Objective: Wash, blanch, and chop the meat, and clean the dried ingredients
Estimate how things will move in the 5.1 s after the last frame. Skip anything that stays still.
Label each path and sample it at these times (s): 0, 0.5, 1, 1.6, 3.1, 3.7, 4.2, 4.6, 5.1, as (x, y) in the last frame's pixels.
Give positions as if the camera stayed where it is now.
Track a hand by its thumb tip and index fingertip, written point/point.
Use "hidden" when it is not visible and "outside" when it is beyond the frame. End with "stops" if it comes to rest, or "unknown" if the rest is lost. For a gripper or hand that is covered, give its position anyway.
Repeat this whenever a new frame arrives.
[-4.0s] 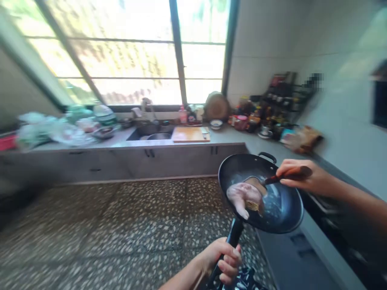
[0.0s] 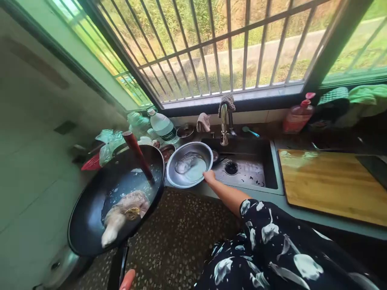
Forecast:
black wok: hidden hidden (139, 192) (186, 218) (267, 206) (264, 164) (267, 144) (274, 143) (275, 146)
metal spatula with red-brown handle: hidden hidden (162, 165) (198, 202) (274, 185) (272, 153) (268, 150) (270, 149) (269, 144)
chicken leg: hidden hidden (141, 209) (178, 231) (265, 221) (263, 178) (268, 160) (278, 157) (282, 159)
large steel basin: (189, 165) (186, 166) (196, 162) (181, 164) stops
right hand: (203, 175)/(204, 174) (197, 176)/(201, 173) (197, 172)/(201, 166) (196, 199)/(199, 195) (282, 182)/(274, 178) (273, 149)/(271, 150) (270, 143)/(268, 145) (272, 144)/(268, 146) (270, 142)/(268, 145)

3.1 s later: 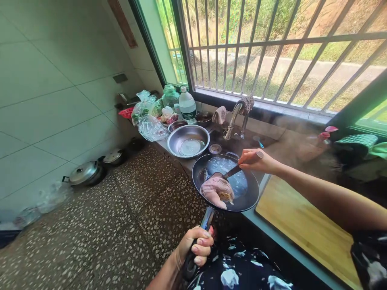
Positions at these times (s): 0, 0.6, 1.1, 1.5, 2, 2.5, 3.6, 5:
black wok: (225, 183) (242, 158) (253, 146) (259, 146) (257, 148) (250, 148) (246, 147) (231, 155)
metal spatula with red-brown handle: (236, 169) (254, 155) (256, 154) (258, 153) (259, 150) (254, 152) (253, 153) (243, 136)
chicken leg: (218, 190) (223, 176) (222, 166) (221, 165) (223, 166) (225, 170) (223, 171) (219, 150)
left hand: (208, 235)/(204, 237) (225, 183)/(219, 185) (241, 165)/(236, 165) (249, 162)/(246, 160) (248, 160)/(242, 158) (240, 163)/(234, 161) (231, 160)/(228, 159) (222, 175)/(220, 176)
right hand: (242, 168)/(240, 166) (257, 151)/(255, 153) (260, 150)/(258, 151) (261, 151)/(258, 152) (261, 148)/(258, 150) (253, 152)/(253, 154) (252, 149)/(252, 151) (249, 129)/(251, 131)

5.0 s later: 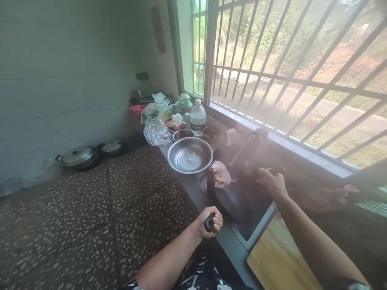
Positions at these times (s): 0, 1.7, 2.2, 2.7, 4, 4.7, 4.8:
black wok: (233, 192) (228, 181) (240, 181) (241, 182) (226, 176) (226, 174) (225, 173)
metal spatula with red-brown handle: (251, 173) (263, 185) (241, 170) hidden (236, 171) (243, 173) (247, 176)
chicken leg: (220, 174) (186, 156) stops
left hand: (219, 214)/(215, 215) (219, 203)/(214, 203) (225, 201)/(224, 201) (224, 202)/(226, 201) (191, 186)/(194, 186) (194, 184)/(197, 184) (195, 183)/(198, 184)
right hand: (260, 169)/(260, 170) (270, 196)/(270, 190) (247, 160)/(247, 160) unknown

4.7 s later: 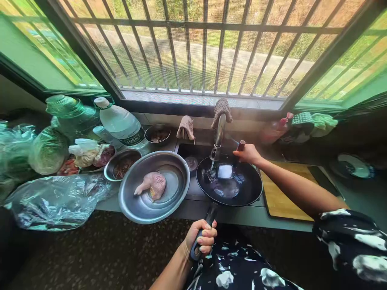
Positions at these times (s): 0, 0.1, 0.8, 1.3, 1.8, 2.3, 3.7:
black wok: (229, 179) (227, 179) (230, 178) (232, 175) (229, 174) (236, 176) (238, 159)
metal spatula with red-brown handle: (233, 159) (238, 158) (245, 176) (232, 164) (244, 161) (227, 164) (219, 153)
left hand: (209, 227)/(214, 224) (210, 225)/(215, 223) (217, 216)/(219, 215) (227, 207)/(225, 207) (230, 209)/(226, 211) (231, 212)/(231, 210) (245, 191)/(240, 192)
right hand: (234, 153)/(237, 155) (236, 152)/(240, 155) (250, 178)/(245, 178) (242, 172)/(236, 173) (244, 159)/(244, 159) (229, 163)/(229, 162) (224, 155)/(223, 155)

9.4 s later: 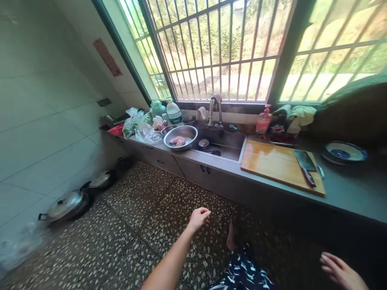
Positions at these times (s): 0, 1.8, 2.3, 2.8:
chicken leg: (178, 141) (195, 116) (198, 119) (198, 120)
large steel basin: (180, 138) (198, 118) (203, 124) (202, 124)
left hand: (212, 211)/(209, 214) (198, 146)/(197, 145) stops
right hand: (320, 255)/(322, 257) (213, 127)/(213, 128) (207, 133)/(207, 133) (209, 133)/(209, 134)

